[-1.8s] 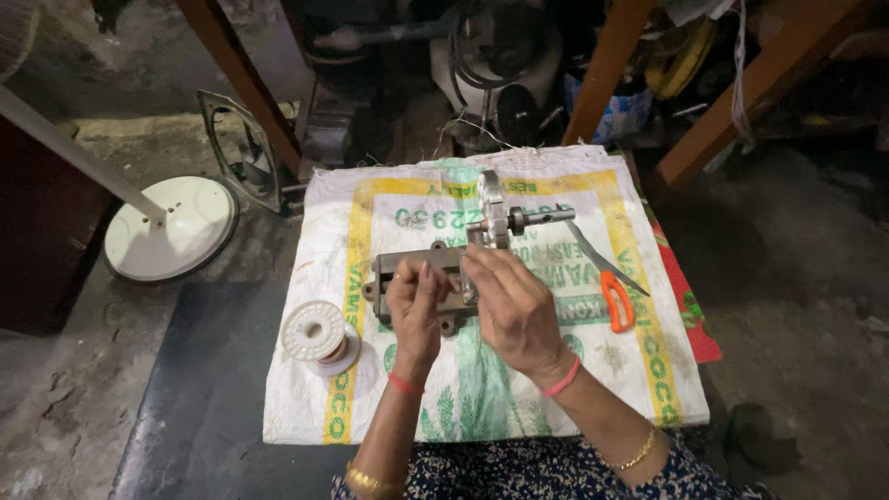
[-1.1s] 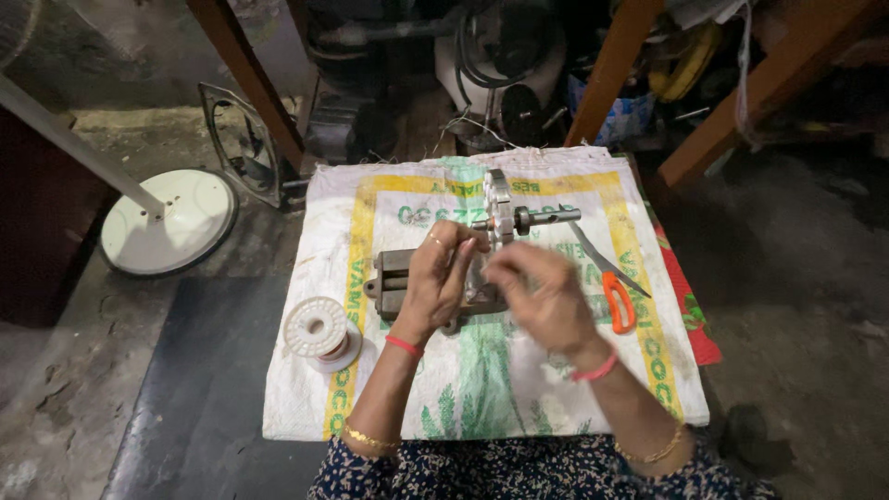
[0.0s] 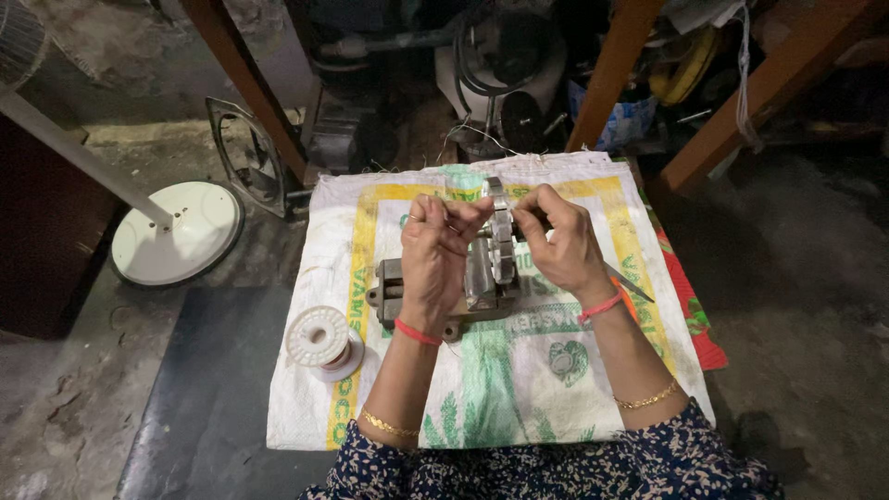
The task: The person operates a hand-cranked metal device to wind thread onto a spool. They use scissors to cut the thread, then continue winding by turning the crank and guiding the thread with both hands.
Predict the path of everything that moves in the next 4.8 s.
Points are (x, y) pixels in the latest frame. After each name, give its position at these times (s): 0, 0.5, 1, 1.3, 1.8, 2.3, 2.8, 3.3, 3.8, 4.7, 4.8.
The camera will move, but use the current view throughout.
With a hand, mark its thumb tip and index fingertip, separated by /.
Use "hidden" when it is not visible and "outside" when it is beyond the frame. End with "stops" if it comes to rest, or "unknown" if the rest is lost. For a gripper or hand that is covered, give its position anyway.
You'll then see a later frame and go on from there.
thin copper wire strand: (503, 207) (478, 214) (478, 230) (462, 271) (468, 281) (499, 234) (503, 227) (500, 209) (482, 217) (479, 261) (462, 271)
left hand: (431, 200)/(444, 214) (410, 216)/(415, 231) (419, 240)/(424, 253) (421, 275)/(429, 288) (454, 251)/(465, 255) (478, 233)/(478, 240) (479, 226)/(481, 232) (448, 202)/(458, 211) (427, 210)/(432, 227) (424, 263)/(431, 276) (424, 276)/(430, 288)
right hand: (516, 211)/(526, 211) (516, 212)/(522, 212) (531, 222)/(530, 215) (500, 292)/(485, 268) (473, 303)/(477, 296) (514, 238)/(521, 236) (524, 229)/(534, 230) (518, 208)/(530, 209) (521, 215)/(528, 215) (509, 272)/(506, 254) (490, 291)/(480, 266)

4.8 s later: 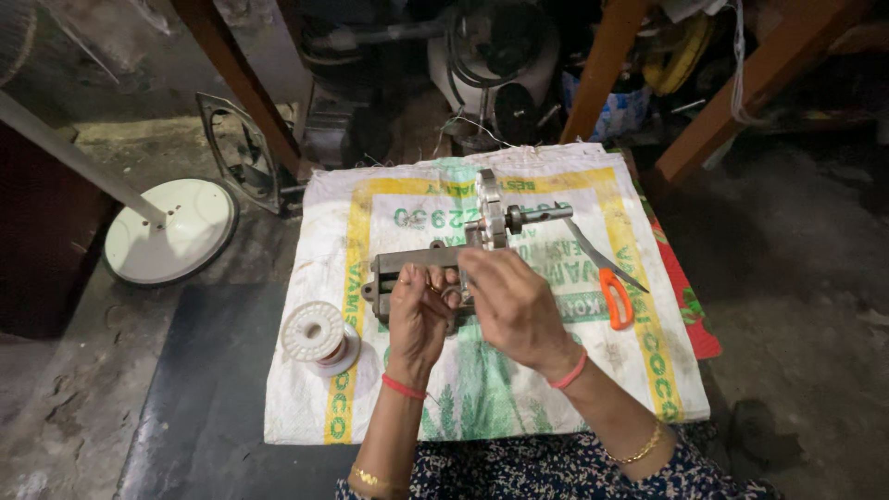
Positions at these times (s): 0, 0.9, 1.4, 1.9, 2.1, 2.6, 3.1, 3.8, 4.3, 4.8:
white spool of copper wire: (318, 336) (318, 336) (331, 327) (413, 345) (415, 350) (407, 357) stops
thin copper wire strand: (451, 264) (443, 296) (448, 293) (448, 292) (446, 291) (448, 296) (447, 299) (456, 287) stops
left hand: (414, 270)/(421, 283) (428, 310)/(420, 314) (360, 334)/(312, 300) (446, 333)/(409, 302) (420, 308)/(403, 301) (421, 439)/(367, 383) (459, 399)/(439, 391) (444, 409)/(402, 377) (425, 411)/(393, 377) (400, 415)/(309, 386)
right hand: (479, 284)/(468, 259) (458, 288)/(459, 287) (453, 291)/(462, 298) (455, 291)/(468, 295) (454, 289)/(468, 294) (452, 294)/(468, 301) (454, 295)/(470, 301) (459, 285)/(471, 294) stops

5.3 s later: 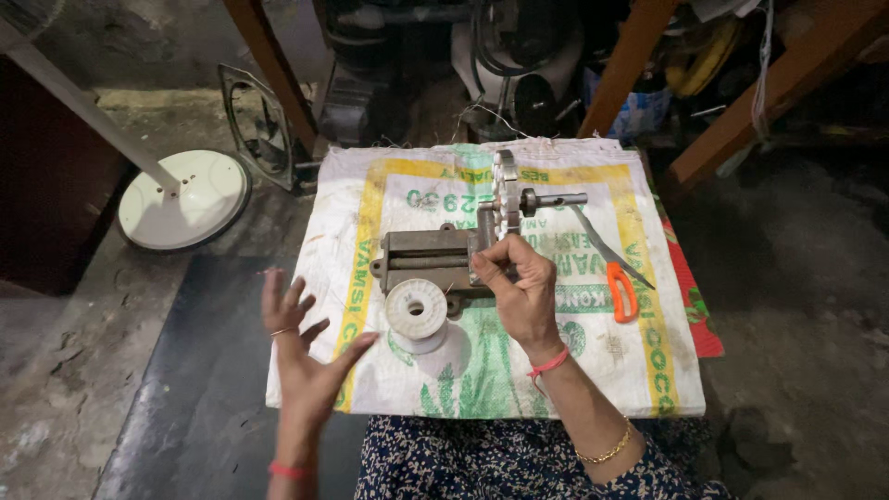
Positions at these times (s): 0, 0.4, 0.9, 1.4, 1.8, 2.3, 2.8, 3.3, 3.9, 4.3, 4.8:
thin copper wire strand: (472, 258) (378, 280) (252, 340) (450, 336) (480, 287) (483, 276) (482, 273) (481, 274) (470, 295) (468, 304) (474, 300)
left hand: (368, 334)/(266, 273) (177, 275)/(235, 252) outside/(7, 351) (391, 403)/(442, 439) (364, 442)/(373, 452) (331, 312)/(327, 290) (373, 301)/(369, 286) (376, 316)/(375, 307) (453, 331)/(445, 330) (441, 356)/(444, 332) (477, 261)/(483, 260)
right hand: (473, 258)/(482, 269) (467, 261)/(478, 270) (486, 255)/(491, 266) (512, 248)/(513, 257) (489, 274)/(494, 285) (486, 271)/(492, 280) (485, 269)/(490, 278) (485, 269)/(491, 280) (484, 270)/(490, 279) (493, 274)/(496, 282) (498, 341)/(480, 331)

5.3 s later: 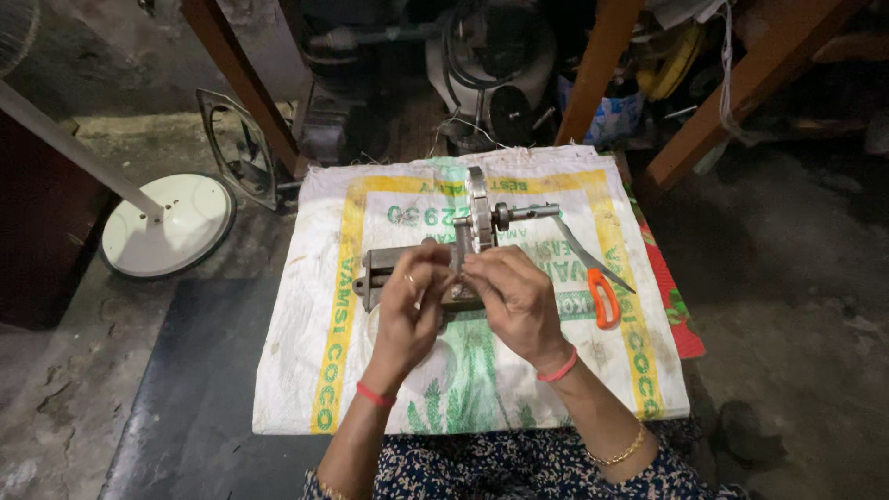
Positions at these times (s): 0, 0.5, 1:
thin copper wire strand: (458, 271) (476, 248) (483, 227)
left hand: (444, 286)/(453, 279) (460, 254)/(473, 244) (446, 242)/(460, 231)
right hand: (471, 277)/(468, 263) (478, 251)/(487, 250) (500, 223)/(501, 224)

